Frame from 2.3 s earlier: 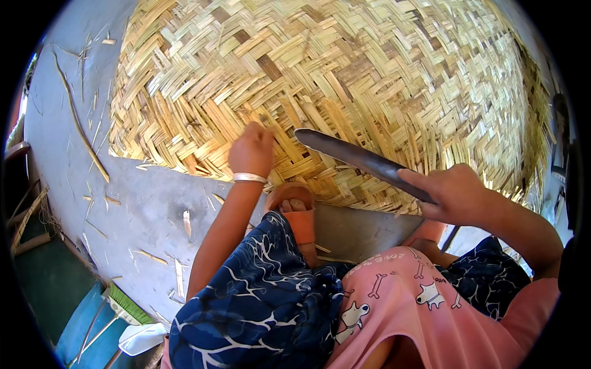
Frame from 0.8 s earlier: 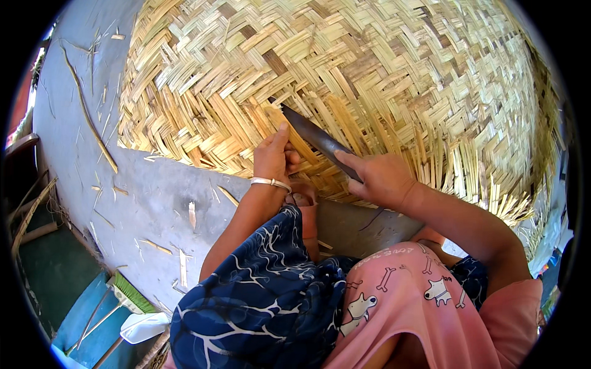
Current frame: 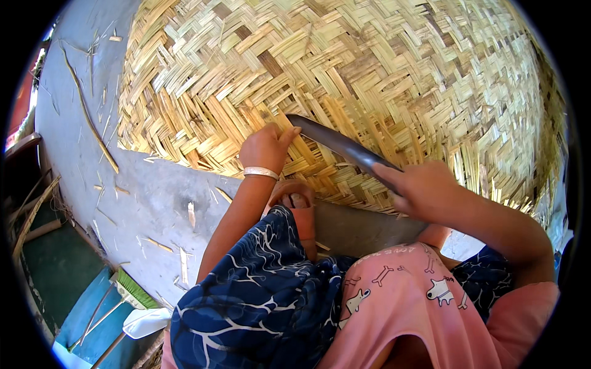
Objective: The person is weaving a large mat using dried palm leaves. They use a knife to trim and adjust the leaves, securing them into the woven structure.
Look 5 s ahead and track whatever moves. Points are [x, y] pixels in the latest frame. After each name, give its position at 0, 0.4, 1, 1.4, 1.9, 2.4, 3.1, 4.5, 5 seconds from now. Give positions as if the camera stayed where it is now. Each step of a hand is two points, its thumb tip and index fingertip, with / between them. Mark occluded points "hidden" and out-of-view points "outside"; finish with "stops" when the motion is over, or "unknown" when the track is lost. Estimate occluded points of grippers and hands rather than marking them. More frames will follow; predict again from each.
long dark-bladed knife: [356, 154] [400, 154] [364, 194] [366, 165] [340, 151] [345, 169] [319, 137] [322, 152] [322, 152]
dried palm leaf strip: [282, 124] [297, 116] [292, 128] [289, 135] [282, 122] [286, 122] [286, 121] [313, 142] [298, 131]
left hand: [298, 130]/[276, 144] [299, 123]/[296, 121] [307, 134]/[306, 136] [299, 142]/[298, 149] [291, 127]/[299, 135] [295, 125]/[291, 138] [300, 131]/[306, 146] [319, 151]/[315, 152] [310, 142]/[310, 144]
right hand: [394, 194]/[376, 166] [454, 213]/[424, 171] [414, 241]/[388, 207] [400, 208]/[384, 177] [377, 196]/[365, 164] [389, 220]/[377, 188] [352, 181]/[340, 149] [323, 143]/[322, 137] [301, 131]/[305, 128]

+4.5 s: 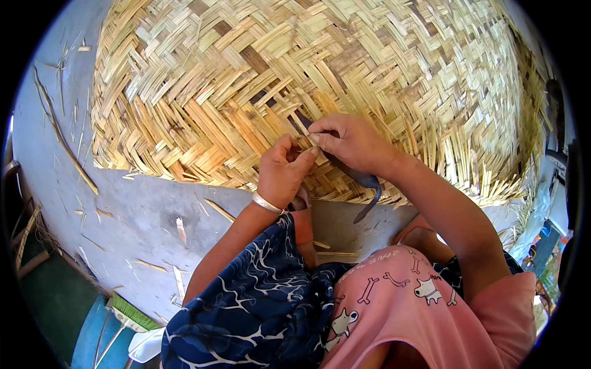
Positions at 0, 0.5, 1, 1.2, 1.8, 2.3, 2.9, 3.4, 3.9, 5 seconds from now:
long dark-bladed knife: [329, 152] [329, 152] [329, 152] [329, 152] [329, 152] [329, 152] [329, 152] [329, 152] [329, 152] [320, 141]
dried palm leaf strip: [307, 140] [288, 130] [277, 121] [280, 122] [286, 124] [286, 130] [290, 134] [276, 125] [303, 139] hidden
left hand: [313, 149]/[308, 150] [302, 141]/[302, 142] [304, 137]/[300, 142] [306, 136]/[301, 142] [315, 137]/[303, 144] [309, 138]/[307, 143] [306, 138]/[303, 142] [299, 134]/[303, 143] [309, 148]/[318, 164] [314, 180]/[313, 147]
right hand: [317, 140]/[315, 134] [293, 130]/[296, 126] [289, 125]/[295, 120] [286, 124]/[290, 121] [286, 123]/[289, 122] [287, 128]/[293, 123] [296, 127]/[300, 121] [289, 126]/[287, 120] [302, 137]/[312, 146] [354, 177]/[348, 150]

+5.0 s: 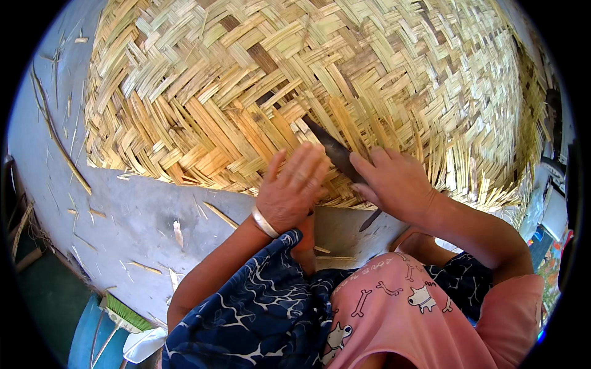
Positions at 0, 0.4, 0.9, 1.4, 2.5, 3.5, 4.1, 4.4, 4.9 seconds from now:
long dark-bladed knife: [334, 149] [332, 150] [406, 189] [375, 159] [214, 154] [150, 147] [143, 140] [87, 133] [66, 172]
left hand: [320, 186]/[322, 154] [320, 189]/[321, 149] [318, 182]/[308, 138] [314, 179]/[319, 155] [179, 149]/[146, 136] [124, 130]/[102, 128] [112, 93]/[88, 95] [165, 163]/[133, 165] [227, 164]/[194, 156]
right hand: [361, 185]/[357, 158] [361, 191]/[349, 152] [448, 234]/[438, 197] [433, 182]/[413, 145] [290, 132]/[260, 121] [230, 131]/[204, 119] [211, 120]/[193, 102] [168, 120]/[164, 70] [168, 144]/[149, 97]

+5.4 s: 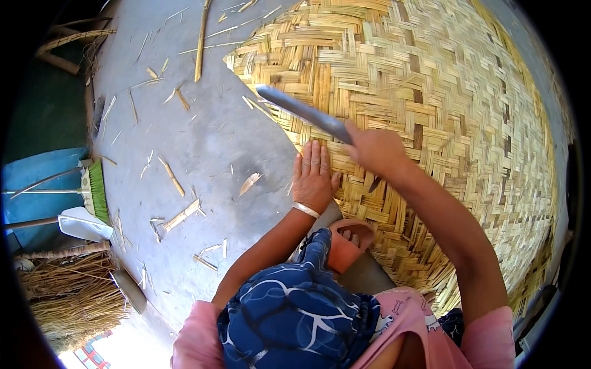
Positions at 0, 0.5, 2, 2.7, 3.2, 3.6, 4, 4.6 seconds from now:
long dark-bladed knife: [319, 119] [330, 112] [413, 152] [519, 300] [445, 367] [464, 331] [461, 322] [458, 319]
left hand: [336, 172]/[320, 146] [334, 172]/[319, 145] [367, 238]/[381, 225] [391, 245]/[402, 243] [416, 318]/[420, 320] [435, 308]/[448, 308] [432, 303]/[440, 297] [432, 303]/[439, 297]
right hand: [338, 143]/[342, 119] [348, 144]/[357, 122] [421, 180]/[432, 174] [511, 305]/[512, 298] [434, 358]/[440, 365] [451, 326]/[457, 331] [445, 322]/[453, 325] [440, 322]/[450, 324]

